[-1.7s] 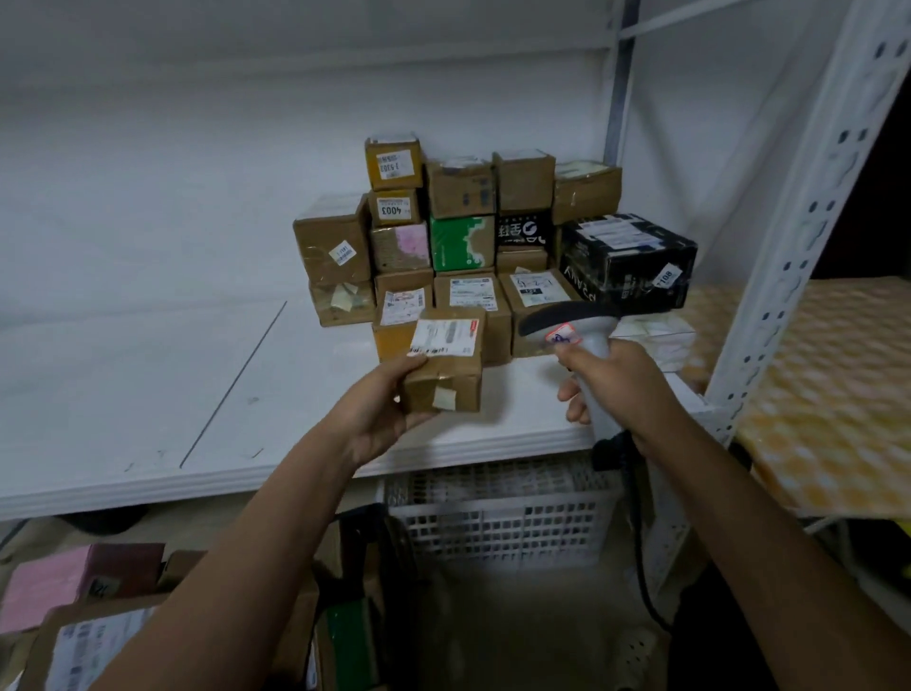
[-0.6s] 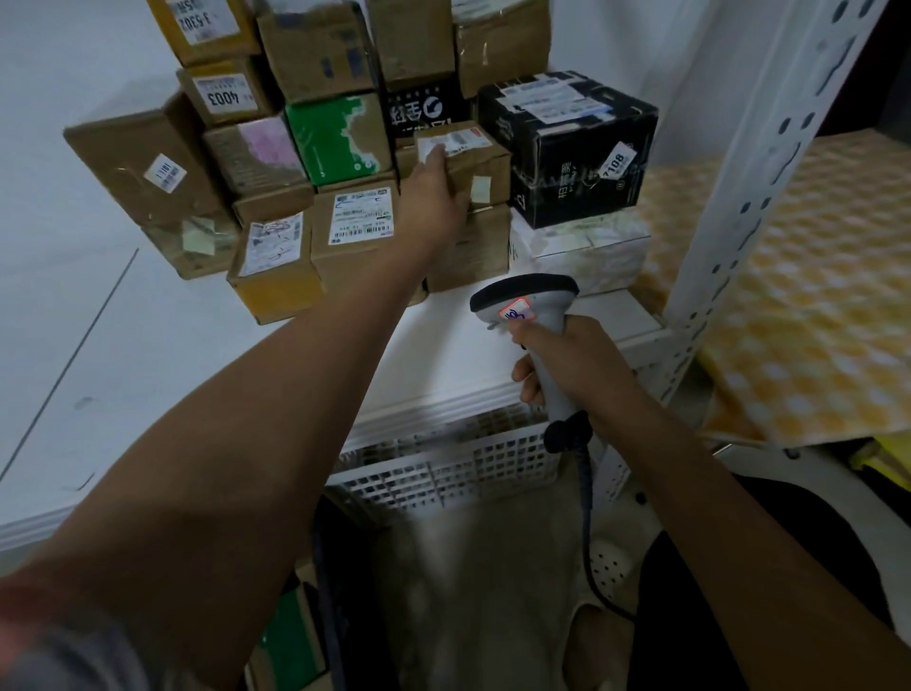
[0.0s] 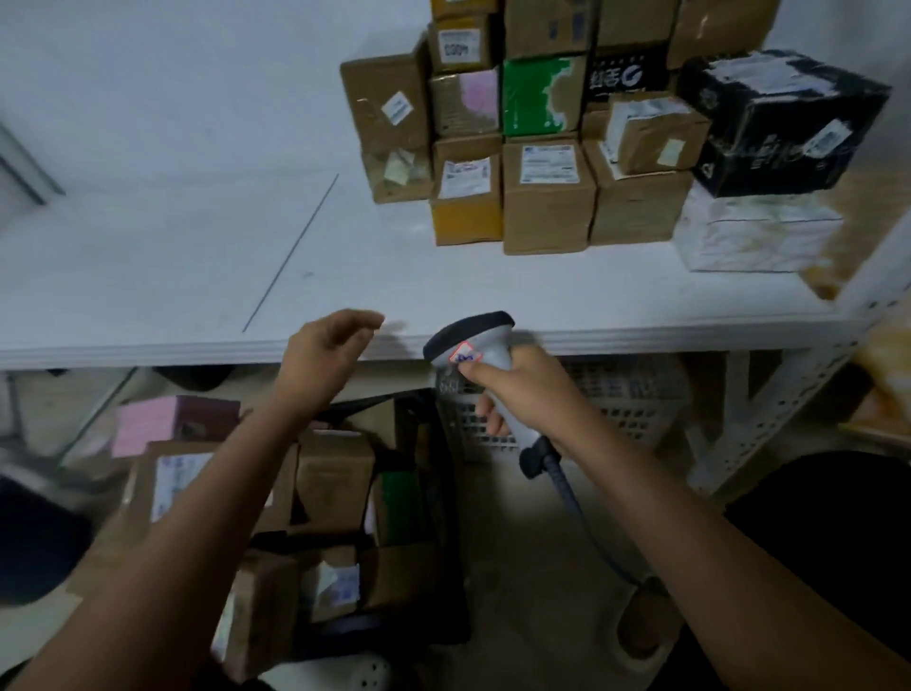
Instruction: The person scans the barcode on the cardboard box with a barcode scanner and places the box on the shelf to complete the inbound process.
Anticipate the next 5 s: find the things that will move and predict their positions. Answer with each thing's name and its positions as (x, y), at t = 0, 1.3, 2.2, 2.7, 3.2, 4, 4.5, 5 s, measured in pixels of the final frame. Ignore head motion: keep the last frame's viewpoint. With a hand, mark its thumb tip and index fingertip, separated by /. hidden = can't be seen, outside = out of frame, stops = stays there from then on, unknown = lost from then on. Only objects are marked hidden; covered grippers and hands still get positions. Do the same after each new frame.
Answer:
gray handheld barcode scanner: (484, 365) (354, 428) (500, 268) (547, 284) (549, 246) (565, 269) (598, 260) (782, 241)
large brown box with white shipping label: (159, 496) (180, 478) (270, 316) (419, 303) (444, 295) (452, 279) (422, 281) (581, 267)
left hand: (368, 332)/(382, 323) (189, 448)/(152, 433) (224, 337)/(261, 331) (377, 295)/(398, 336) (442, 350)/(447, 356) (458, 335)/(465, 348) (412, 329)/(431, 334) (548, 296)/(549, 309)
right hand: (464, 362)/(468, 390) (330, 436)/(342, 454) (468, 270)/(467, 297) (513, 280)/(512, 301) (507, 253)/(516, 298) (525, 295)/(541, 334) (558, 265)/(561, 303) (739, 233)/(722, 274)

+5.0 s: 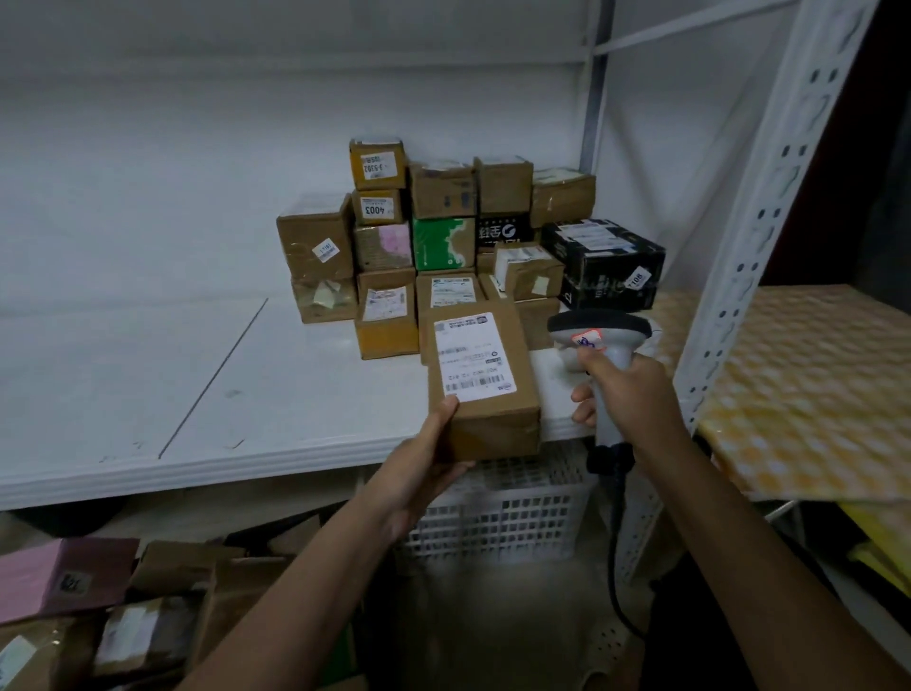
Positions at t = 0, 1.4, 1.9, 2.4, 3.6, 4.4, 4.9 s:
gray handheld barcode scanner: (608, 353) (390, 453) (327, 504) (342, 503) (489, 377) (475, 371) (480, 338)
large brown box with white shipping label: (480, 376) (549, 355) stops
brown box with blue handwriting on label: (239, 604) (239, 604) (224, 625) (236, 615) (374, 415) (388, 404) (391, 380)
left hand: (455, 401)/(458, 412) (301, 544)/(310, 544) (233, 636)/(217, 601) (259, 618)/(220, 554) (383, 483)/(350, 390) (384, 414)/(393, 426) (387, 415)/(394, 422)
right hand: (581, 349)/(576, 378) (371, 466)/(382, 497) (303, 519)/(322, 544) (323, 516)/(332, 534) (463, 376)/(460, 395) (450, 373)/(451, 399) (449, 341)/(457, 374)

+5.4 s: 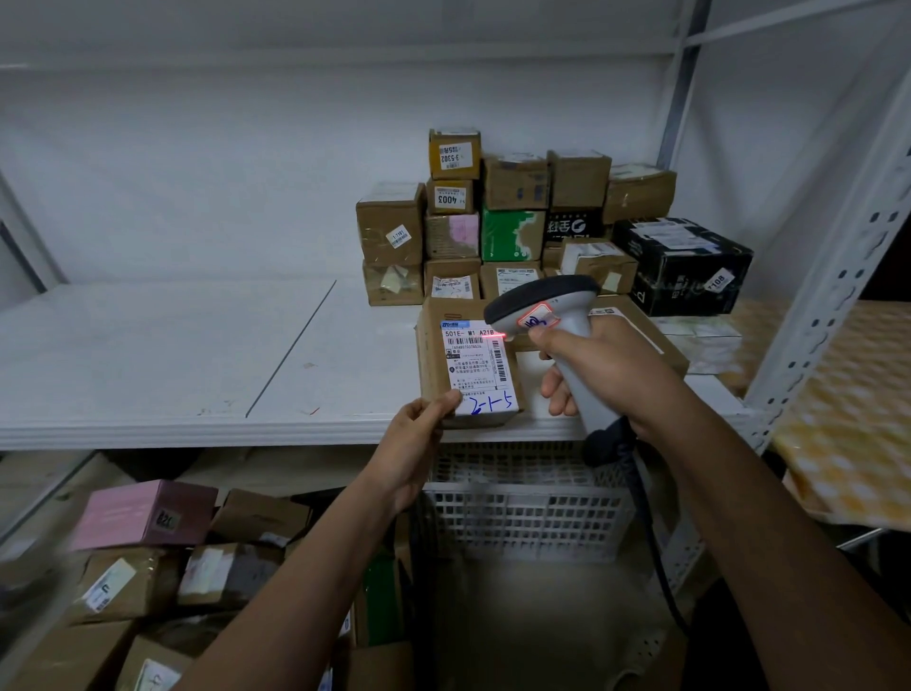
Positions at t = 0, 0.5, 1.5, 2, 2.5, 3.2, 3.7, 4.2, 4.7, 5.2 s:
gray handheld barcode scanner: (561, 325) (574, 330) (643, 319) (623, 320) (385, 519) (346, 572) (350, 571) (352, 577) (385, 533) (423, 482)
brown box with blue handwriting on label: (470, 362) (464, 361) (539, 260) stops
long brown box with red 9-1-6 on label: outside outside outside outside outside outside (252, 682) (259, 666) (286, 626) (294, 567)
left hand: (461, 395)/(456, 405) (454, 394)/(466, 397) (537, 268)/(513, 258) (494, 299)/(478, 278) (292, 559)/(292, 530) (209, 613)/(174, 619) (194, 663)/(156, 662) (255, 650)/(263, 654) (283, 636)/(283, 626) (272, 592)/(305, 578)
right hand: (530, 327)/(539, 363) (545, 331)/(547, 362) (617, 315)/(614, 350) (594, 316)/(594, 348) (361, 534)/(385, 563) (322, 592)/(345, 620) (324, 587)/(346, 622) (330, 595)/(345, 622) (361, 546)/(371, 568) (395, 490)/(401, 512)

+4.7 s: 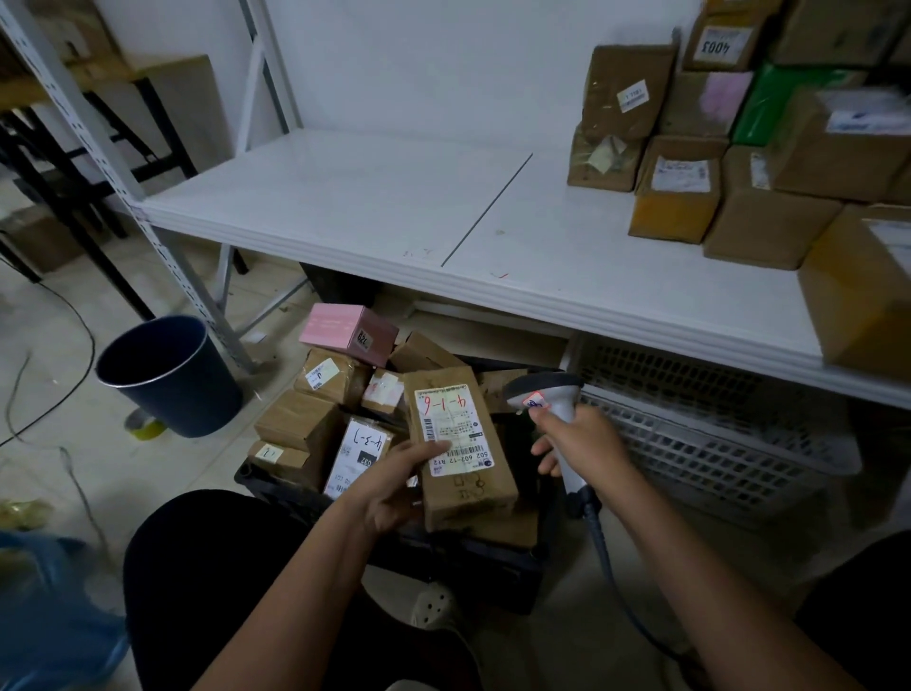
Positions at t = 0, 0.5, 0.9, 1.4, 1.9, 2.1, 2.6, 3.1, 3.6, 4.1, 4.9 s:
gray handheld barcode scanner: (555, 403) (618, 365) (750, 285) (881, 182) (850, 183) (846, 184) (839, 204) (777, 238) (727, 257) (584, 347) (542, 400)
long brown box with red 9-1-6 on label: (457, 445) (488, 394) (555, 268) (666, 194) (665, 191) (661, 193) (627, 200) (600, 204) stops
small taped brown box with red numbers on label: (442, 494) (442, 494) (442, 494) (442, 494) (442, 494) (442, 494) (442, 494) (442, 494) (442, 494) (442, 494) (451, 474)
left hand: (452, 451)/(447, 446) (462, 411)/(483, 413) (537, 334)/(539, 324) (648, 264)/(624, 253) (650, 251)/(632, 245) (647, 253)/(629, 246) (599, 233)/(598, 233) (572, 222)/(558, 201) (577, 216)/(557, 211) (464, 346)/(470, 332) (429, 439)/(435, 447)
right hand: (531, 406)/(534, 428) (587, 363)/(585, 387) (712, 279)/(697, 311) (830, 178)/(809, 218) (802, 185)/(792, 214) (803, 182)/(789, 217) (792, 200)/(780, 241) (739, 240)/(732, 274) (696, 263)/(696, 290) (562, 352)/(565, 383) (519, 407)/(527, 431)

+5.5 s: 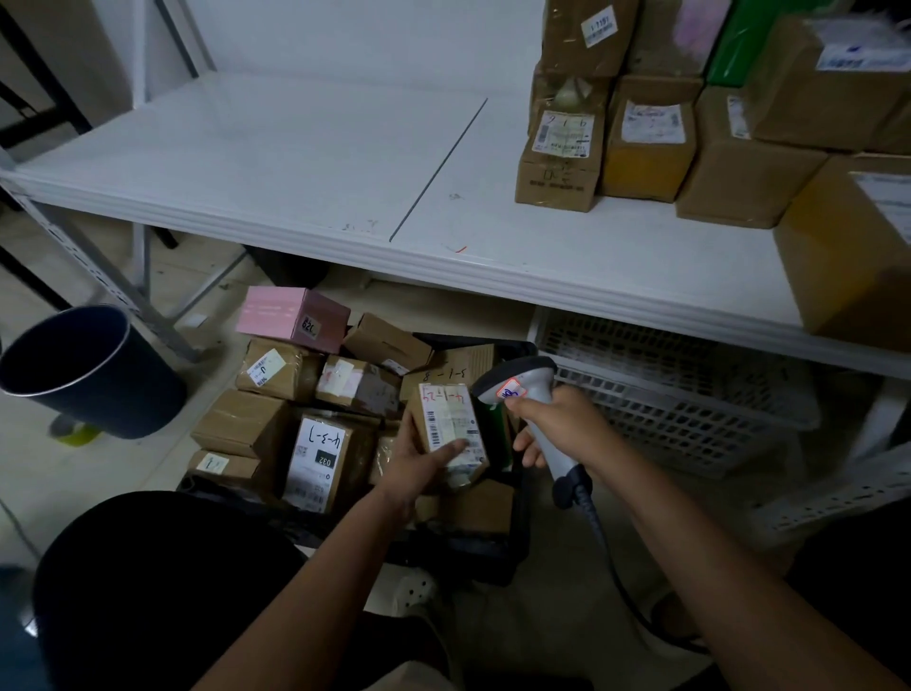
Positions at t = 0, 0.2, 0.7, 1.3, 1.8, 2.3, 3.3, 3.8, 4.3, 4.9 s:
gray handheld barcode scanner: (530, 390) (541, 390) (593, 334) (892, 222) (828, 204) (815, 179) (907, 172) outside (804, 184) (652, 203)
small taped brown box with red numbers on label: (447, 433) (453, 439) (475, 408) (692, 232) (664, 235) (667, 237) (683, 232) (681, 231) (544, 190) (467, 148)
left hand: (464, 448)/(435, 411) (478, 449)/(418, 411) (452, 403)/(457, 400) (639, 207)/(640, 226) (611, 174)/(582, 222) (655, 211)/(608, 267) (658, 257)/(619, 225) (655, 259)/(619, 226) (533, 228)/(466, 156) (469, 179)/(447, 131)
right hand: (506, 401)/(511, 416) (515, 400)/(519, 415) (561, 336)/(562, 361) (847, 214)/(822, 254) (790, 197)/(766, 252) (763, 178)/(752, 230) (858, 180)/(824, 230) (860, 172)/(832, 223) (758, 193)/(748, 263) (621, 211)/(623, 257)

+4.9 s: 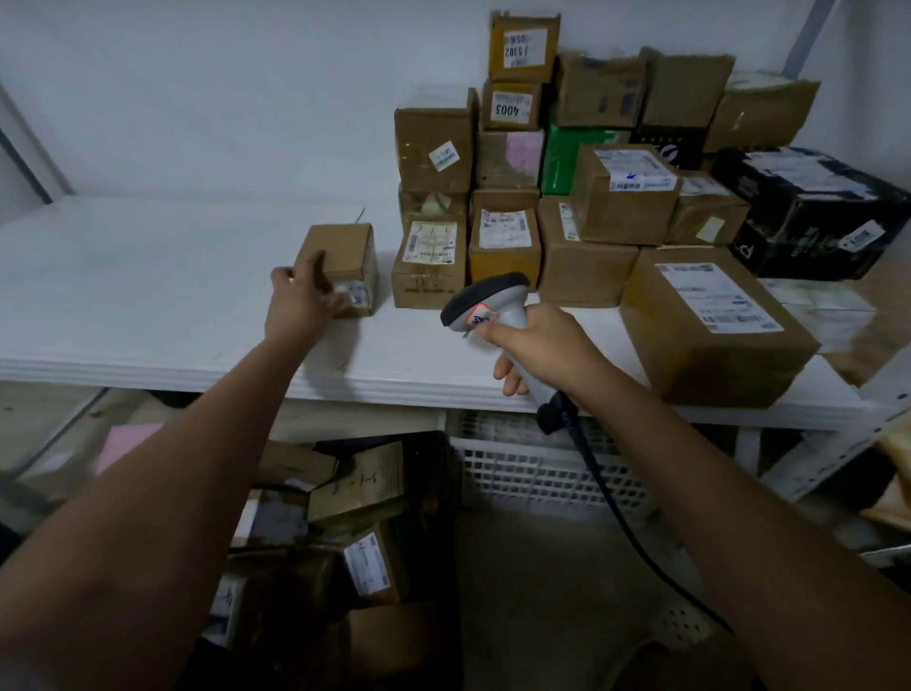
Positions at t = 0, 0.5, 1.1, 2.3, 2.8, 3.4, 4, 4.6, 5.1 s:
gray handheld barcode scanner: (503, 313) (472, 292) (461, 310) (488, 503) (488, 503) (528, 423) (592, 367) (579, 368) (622, 319)
small taped brown box with red numbers on label: (337, 268) (367, 222) (375, 206) stops
flat brown and green box with red scribble on label: (376, 561) (376, 561) (376, 561) (402, 561) (389, 549) (406, 494) (431, 366) (466, 383) (478, 361)
left hand: (345, 295)/(317, 252) (360, 227)/(354, 206) (364, 255)/(364, 227) (388, 568)/(433, 519) (357, 563)/(401, 498) (349, 481)/(356, 465) (382, 371)/(395, 382) (427, 390)/(445, 410) (449, 415)/(445, 400)
right hand: (478, 325)/(489, 362) (450, 299)/(462, 325) (440, 323)/(454, 348) (469, 516)/(477, 543) (468, 515)/(473, 541) (499, 429)/(504, 458) (561, 369)/(561, 398) (547, 373)/(547, 404) (581, 320)/(579, 355)

